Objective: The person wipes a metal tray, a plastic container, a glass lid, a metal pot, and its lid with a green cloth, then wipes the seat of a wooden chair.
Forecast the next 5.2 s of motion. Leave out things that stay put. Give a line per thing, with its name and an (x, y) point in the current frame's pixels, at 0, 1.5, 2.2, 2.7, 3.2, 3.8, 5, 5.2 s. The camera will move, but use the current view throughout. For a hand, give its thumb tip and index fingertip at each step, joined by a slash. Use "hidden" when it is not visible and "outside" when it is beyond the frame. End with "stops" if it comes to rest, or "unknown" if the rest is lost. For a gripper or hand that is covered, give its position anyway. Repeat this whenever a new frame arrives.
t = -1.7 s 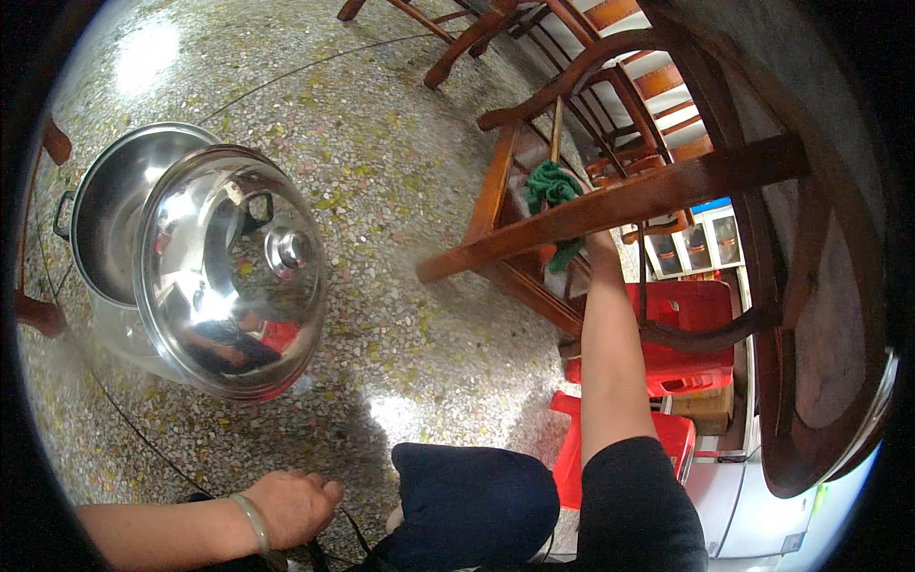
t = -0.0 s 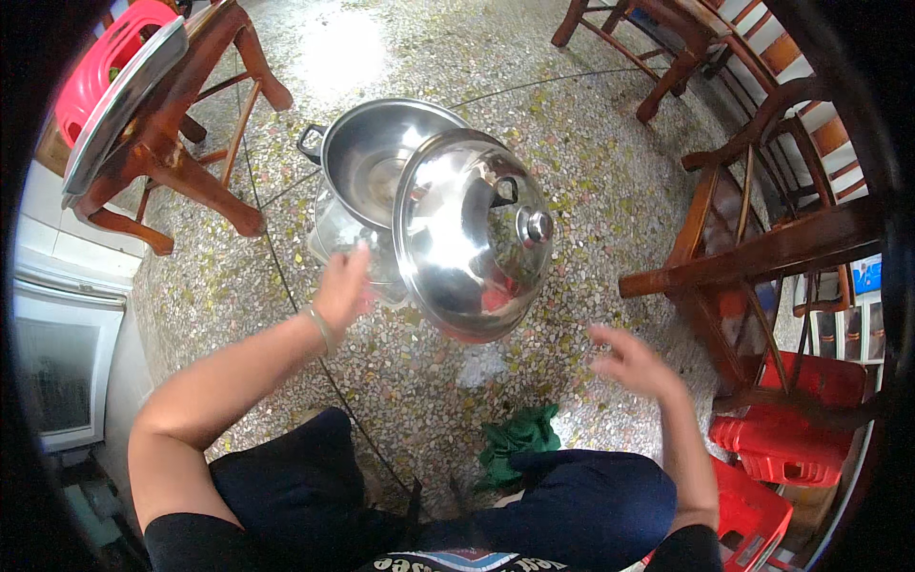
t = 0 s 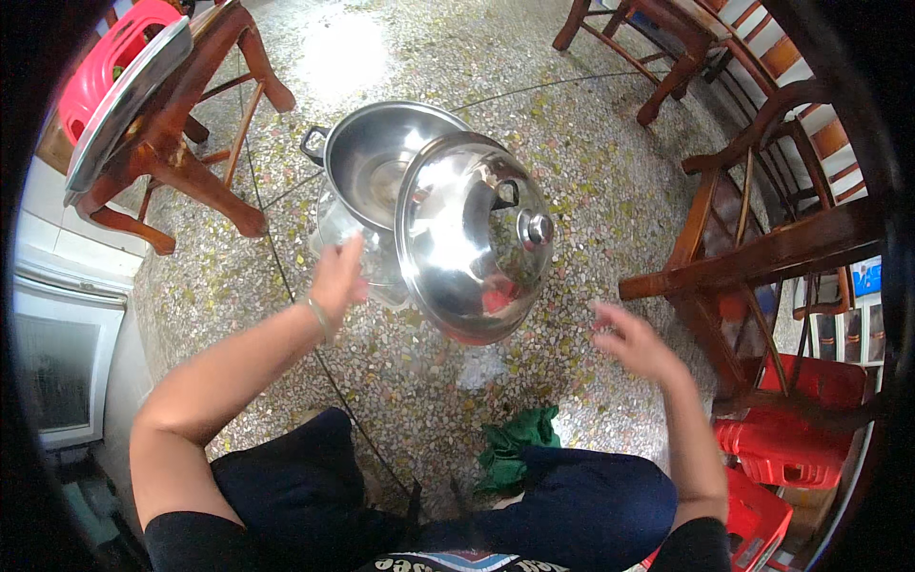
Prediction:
metal pot with black handles: (383, 164) (407, 141) (526, 314) (535, 337) (539, 320) (541, 305) (525, 303) (531, 307)
domed metal lid: (476, 237) (553, 359) (599, 419) stops
glass lid with black knob: (372, 255) (372, 255) (372, 255) (372, 255) (372, 255) (415, 197) (545, 299) (548, 304)
left hand: (359, 232)/(355, 250) (365, 201)/(377, 192) (451, 336)/(468, 294) (324, 230)/(304, 226) (338, 241)/(319, 242) (384, 188)/(386, 178) (454, 250)/(453, 244) (448, 271)/(452, 263)
right hand: (591, 349)/(591, 306) (589, 353)/(601, 343) (629, 352)/(609, 339) (600, 376)/(597, 360) (604, 373)/(601, 358) (589, 360)/(584, 345) (585, 352)/(569, 353) (635, 337)/(592, 344)

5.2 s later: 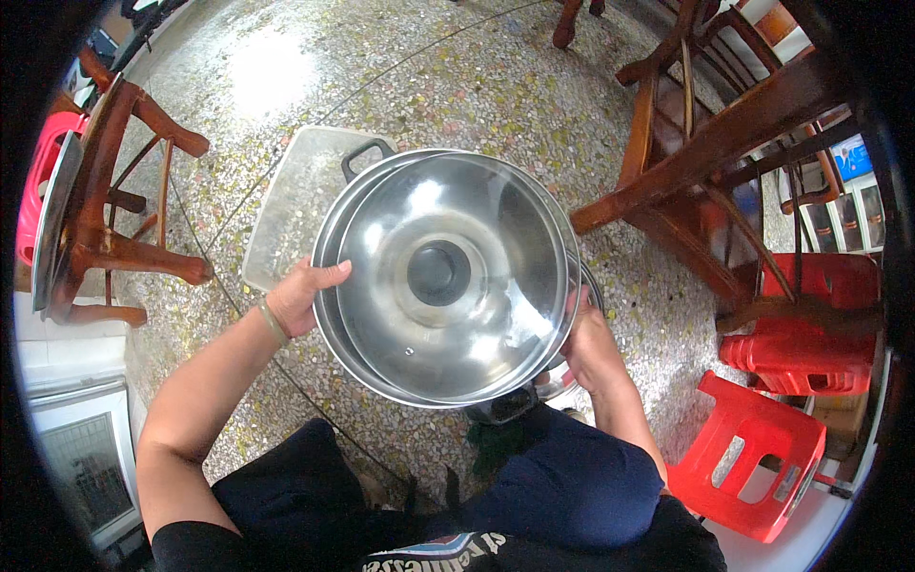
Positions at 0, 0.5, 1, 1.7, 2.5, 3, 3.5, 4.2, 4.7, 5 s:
metal pot with black handles: (443, 277) (465, 280) (459, 272) (461, 274) (652, 300) (795, 243) (741, 167) (717, 160) (707, 138) (744, 178)
glass lid with black knob: (443, 273) (476, 285) (467, 279) (463, 288) (672, 314) (818, 241) (756, 167) hidden hidden hidden
clear plastic container: (300, 203) (300, 203) (300, 203) (300, 203) (300, 203) (300, 203) (300, 203) (300, 203) (325, 226) (359, 181)
left hand: (351, 264)/(361, 253) (360, 266)/(384, 256) (351, 252)/(382, 247) (351, 246)/(378, 241) (479, 333)/(465, 235) (464, 395)/(477, 351) (434, 388)/(443, 361) (310, 290)/(307, 273) (269, 269)/(263, 268) (318, 272)/(317, 253)
right hand: (580, 279)/(540, 296) (571, 285)/(578, 254) (591, 282)/(564, 263) (591, 277)/(569, 251) (657, 424)/(663, 392) (802, 344)/(801, 316) (752, 185)/(744, 177) (719, 181)/(722, 181) (743, 176)/(746, 181) (713, 209)/(724, 193)

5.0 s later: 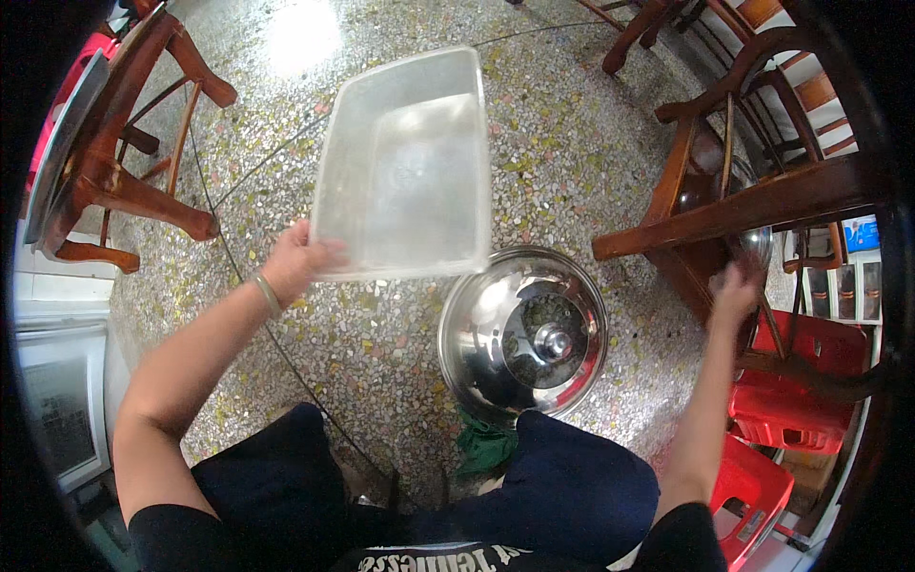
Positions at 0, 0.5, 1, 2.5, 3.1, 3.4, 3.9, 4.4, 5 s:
clear plastic container: (405, 169) (449, 191) (478, 245) (436, 212) (537, 265) (624, 345) (747, 394) (696, 427) (694, 388)
rectangular metal tray: (65, 147) (65, 147) (86, 113) (431, 218) (525, 274) (614, 347) (751, 391) (693, 417) (683, 405)
left hand: (337, 253)/(339, 233) (356, 274)/(347, 263) unknown
right hand: (729, 261)/(743, 248) (572, 305)/(570, 243) (599, 290)/(611, 251) (467, 316)/(486, 286) (534, 378)/(547, 313) (615, 437)/(605, 391) (759, 433)/(758, 413) (660, 473)/(660, 463) (655, 417)/(652, 417)

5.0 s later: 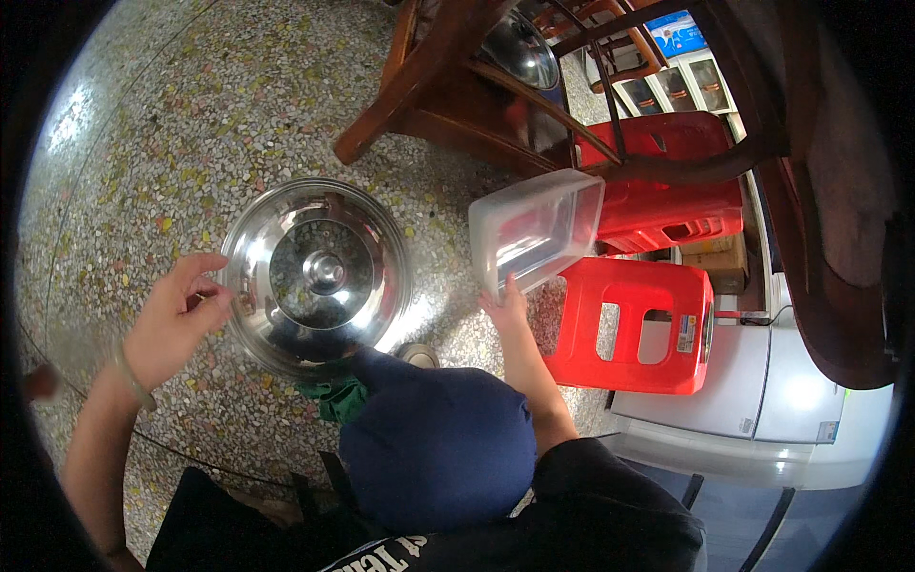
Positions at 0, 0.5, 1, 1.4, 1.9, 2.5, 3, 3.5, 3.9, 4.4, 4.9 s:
domed metal lid: (317, 277) (317, 277) (317, 277) (317, 277) (317, 277) (317, 277) (317, 277) (369, 246) (618, 139) (576, 82) (565, 79)
clear plastic container: (535, 232) (608, 249) (600, 106) (589, 93) (612, 78) (579, 91) (579, 92) (579, 92) (579, 92) (579, 92) hidden
rectangular metal tray: (532, 253) (593, 263) (604, 110) (586, 96) hidden hidden hidden hidden hidden hidden hidden
left hand: (226, 295)/(227, 265) (228, 299)/(229, 277) (229, 309)/(229, 289) (229, 309)/(230, 290) (221, 321)/(222, 304) (227, 327)/(231, 312) (215, 315)/(216, 301) (193, 315)/(194, 299) (206, 303)/(207, 288) (192, 352)/(190, 339) (198, 330)/(198, 319)
right hand: (510, 278)/(510, 279) (585, 324)/(579, 309) (658, 158)/(665, 147) (590, 112)/(609, 110) (621, 86)/(627, 87) (587, 100)/(593, 107) (467, 174)/(466, 152) (397, 299)/(412, 262) (659, 157)/(693, 140) (605, 36)/(621, 30) (596, 58)/(614, 37)

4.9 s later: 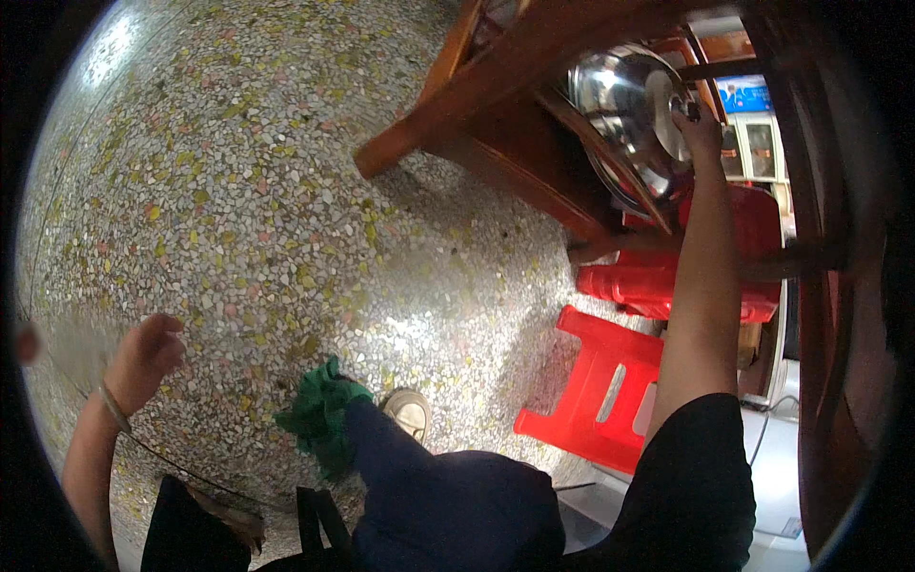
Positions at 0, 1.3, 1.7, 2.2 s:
green cloth: (322, 415) (350, 333) (497, 152) (380, 318)
left hand: (176, 343)/(178, 330) (135, 327)/(136, 311) (152, 328)/(153, 308) (156, 324)/(156, 308)
right hand: (673, 111)/(695, 92) (412, 326)/(409, 307) (519, 109)/(544, 116) (435, 281)/(391, 243)

